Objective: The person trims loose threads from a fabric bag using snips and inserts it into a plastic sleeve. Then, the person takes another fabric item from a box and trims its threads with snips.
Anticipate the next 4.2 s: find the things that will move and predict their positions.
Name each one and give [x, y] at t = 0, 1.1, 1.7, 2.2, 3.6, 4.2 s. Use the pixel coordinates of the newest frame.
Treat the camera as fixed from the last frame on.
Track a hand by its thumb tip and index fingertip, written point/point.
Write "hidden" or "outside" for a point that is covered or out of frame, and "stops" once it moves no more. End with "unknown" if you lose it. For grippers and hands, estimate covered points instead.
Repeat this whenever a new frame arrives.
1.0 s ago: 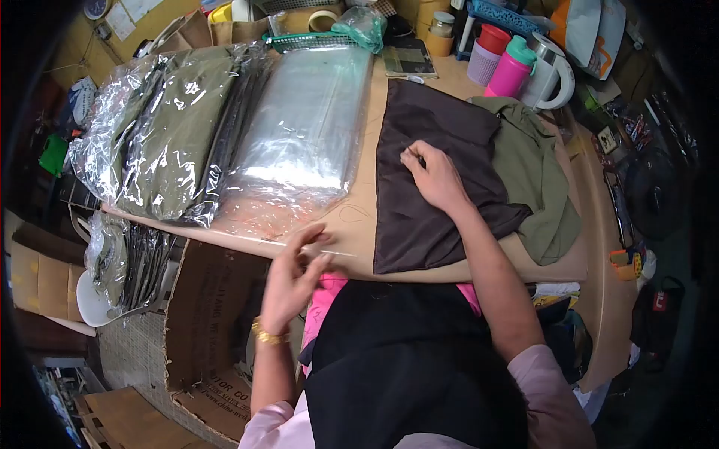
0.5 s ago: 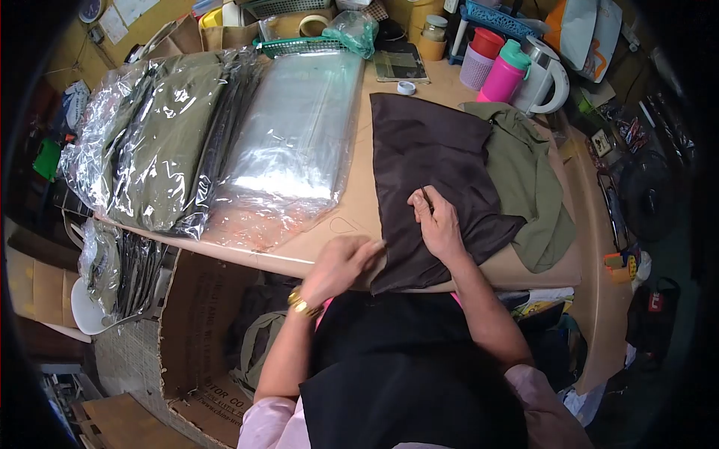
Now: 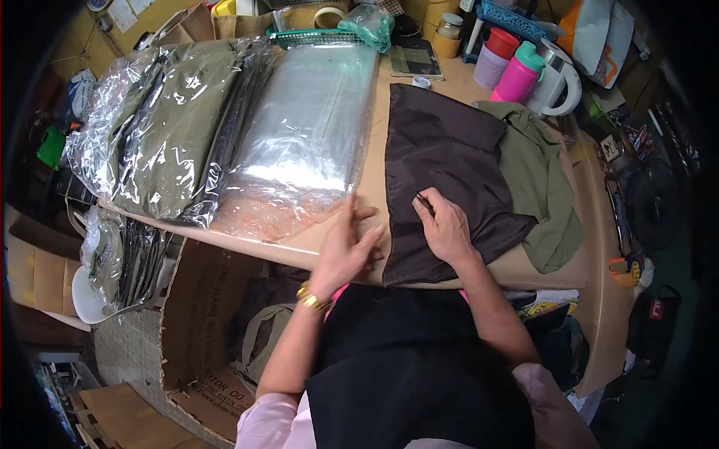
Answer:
olive green fabric bag with dark brown lining: [477, 183] [495, 178] [501, 175] [470, 216] [497, 227] [511, 218]
small thread snips: [425, 204] hidden hidden hidden [476, 183] [573, 164]
left hand: [373, 227]/[357, 196] [382, 306]/[368, 312] [412, 286]/[415, 249] [363, 178]/[361, 170] [305, 159]/[320, 157] [346, 211]/[353, 207]
right hand: [417, 198]/[423, 196] [479, 171]/[461, 177] [481, 165]/[465, 169] [426, 209]/[428, 216] [457, 180]/[472, 186] [560, 146]/[554, 146]

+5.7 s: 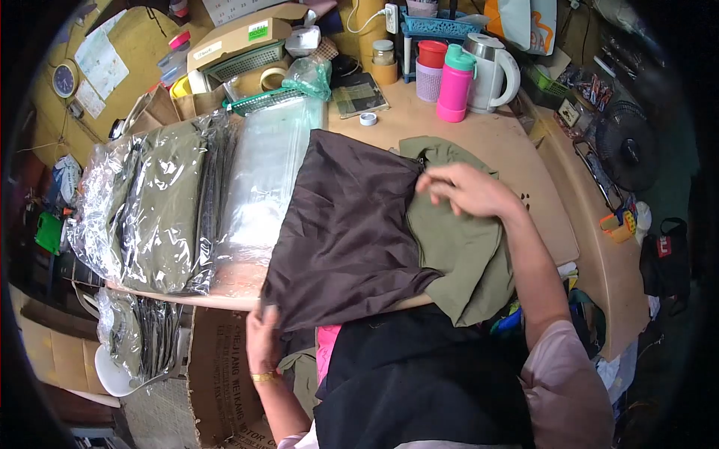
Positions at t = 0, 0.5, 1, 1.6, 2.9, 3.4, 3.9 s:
olive green fabric bag with dark brown lining: [393, 230] [365, 251] [384, 244] [378, 257] [145, 297] [241, 209] [143, 190]
left hand: [271, 300]/[273, 290] [441, 307]/[438, 292] [372, 316]/[382, 290] [389, 288]/[392, 230] [54, 294]/[67, 269] [257, 254]/[260, 245] [65, 188]/[69, 159]
right hand: [431, 191]/[425, 196] [326, 182]/[318, 185] [401, 188]/[389, 172] [395, 205]/[390, 204] [337, 149]/[345, 138] [390, 142]/[390, 149] [384, 151]/[386, 138]

